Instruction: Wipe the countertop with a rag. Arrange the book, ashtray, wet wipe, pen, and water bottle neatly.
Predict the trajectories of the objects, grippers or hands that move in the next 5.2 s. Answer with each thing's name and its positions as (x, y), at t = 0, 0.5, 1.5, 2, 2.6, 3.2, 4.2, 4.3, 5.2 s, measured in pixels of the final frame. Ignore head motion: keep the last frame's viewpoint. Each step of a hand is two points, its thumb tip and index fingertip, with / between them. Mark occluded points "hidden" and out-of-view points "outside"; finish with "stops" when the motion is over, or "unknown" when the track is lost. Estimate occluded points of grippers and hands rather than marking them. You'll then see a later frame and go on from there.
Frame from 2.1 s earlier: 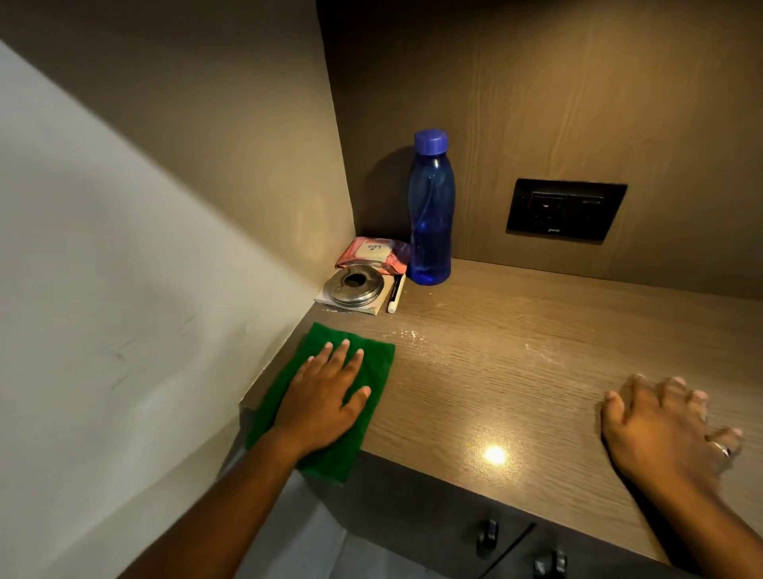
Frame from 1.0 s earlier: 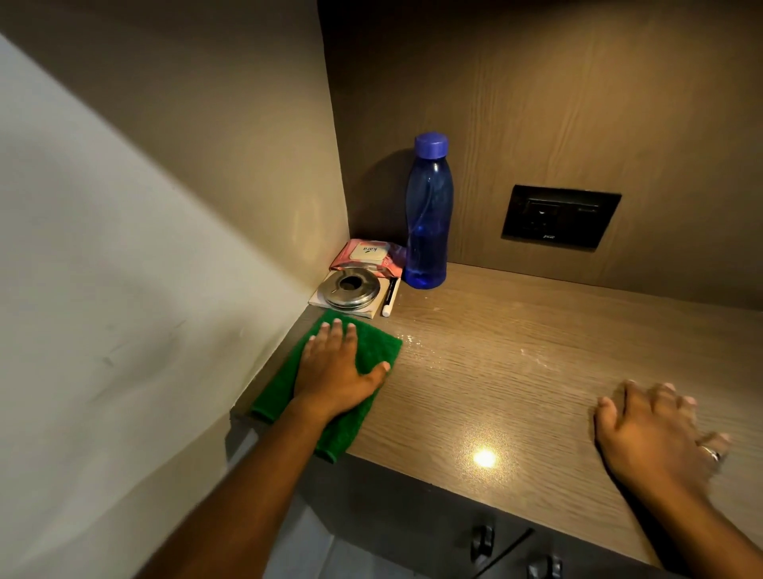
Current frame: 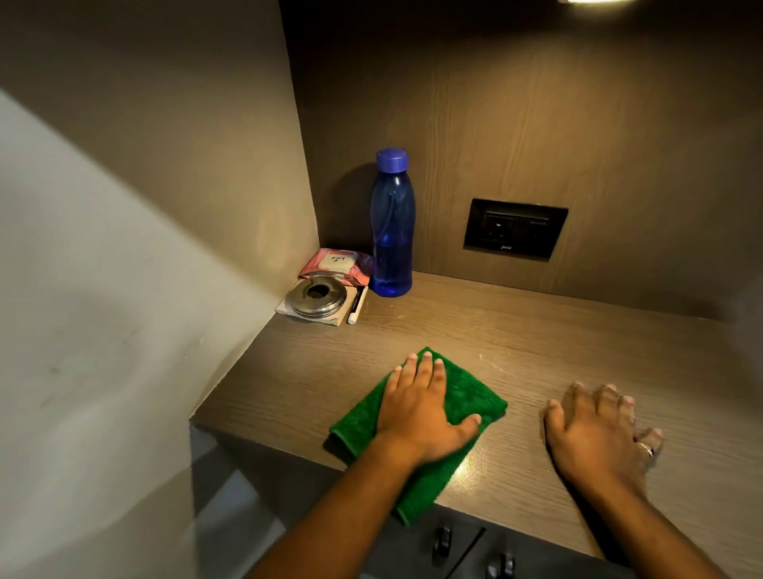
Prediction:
green rag: (420, 430) (437, 372) (399, 338) (531, 399) (521, 420) (556, 458) outside outside outside
left hand: (478, 417)/(439, 357) (487, 352)/(442, 312) (433, 315)/(376, 295) (587, 401)/(536, 343) (568, 398)/(497, 351) (515, 426)/(496, 421) outside outside outside
right hand: (557, 401)/(578, 387) (659, 420)/(682, 404) (652, 420)/(674, 405) (656, 418)/(677, 401) (654, 420)/(677, 405) (587, 456)/(598, 462) outside outside outside

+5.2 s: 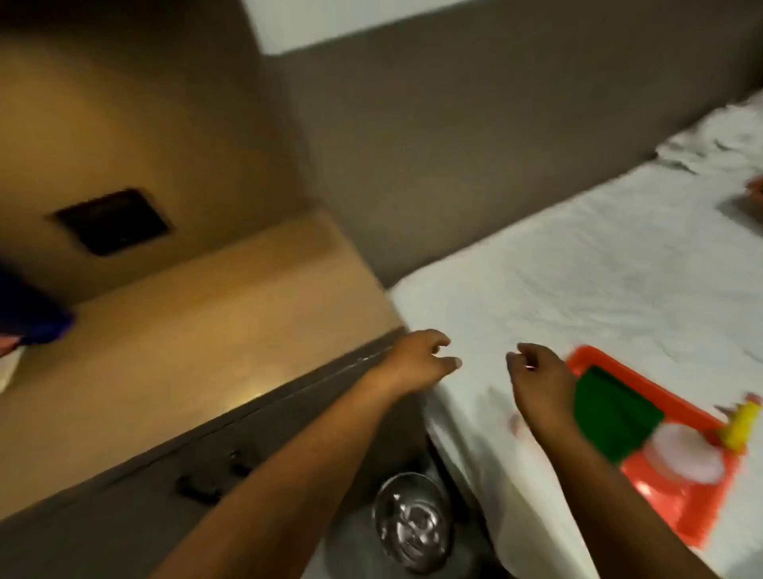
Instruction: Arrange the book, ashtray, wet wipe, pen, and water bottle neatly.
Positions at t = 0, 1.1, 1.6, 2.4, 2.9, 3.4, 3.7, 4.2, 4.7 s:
blue water bottle: (21, 304) (2, 281) (58, 269) (229, 200) (214, 211) stops
round steel ashtray: outside outside outside outside outside outside outside (45, 348) (50, 345)
black and white pen: outside outside outside outside outside (1, 368) (18, 362) (152, 340) (197, 330)
left hand: (459, 361)/(451, 350) outside (5, 345)/outside (216, 254)/(227, 222) (91, 305)/(89, 288) outside outside (48, 360)/(40, 356) (60, 354)/(52, 353)
right hand: (512, 356)/(515, 348) outside outside/(19, 222) (183, 178)/(225, 150) (55, 228)/(77, 198) outside/(1, 386) outside/(12, 376) (139, 364)/(144, 369) (182, 344)/(194, 349)

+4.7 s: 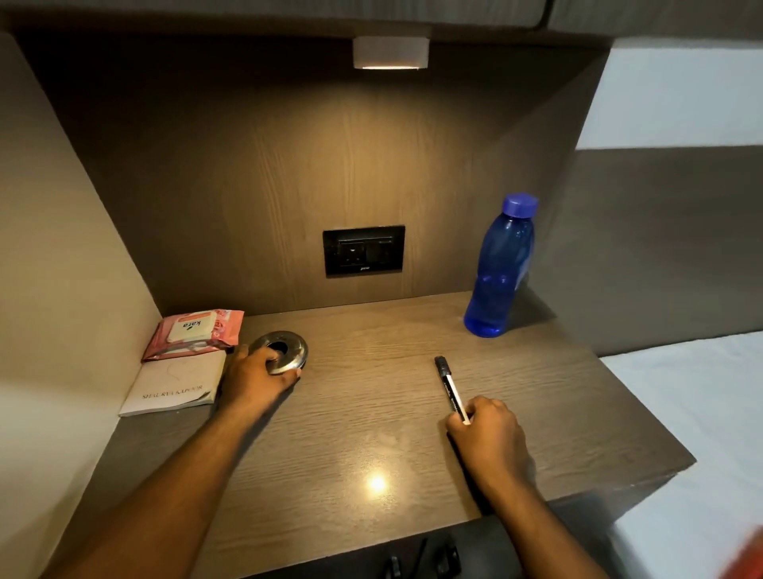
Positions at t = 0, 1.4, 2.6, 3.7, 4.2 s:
black and white pen: (452, 392) (472, 396) stops
pink wet wipe pack: (194, 333) (195, 335) (377, 337) stops
white paperback book: (178, 376) (178, 376) (179, 355) (368, 446) (396, 467)
left hand: (299, 370)/(284, 365) (187, 356)/(184, 338) (223, 359)/(220, 341) (350, 504)/(326, 464) (369, 513)/(343, 473)
right hand: (453, 408)/(459, 416) (225, 337)/(227, 331) (266, 373)/(273, 372) (383, 451)/(391, 446) (400, 466)/(415, 447)

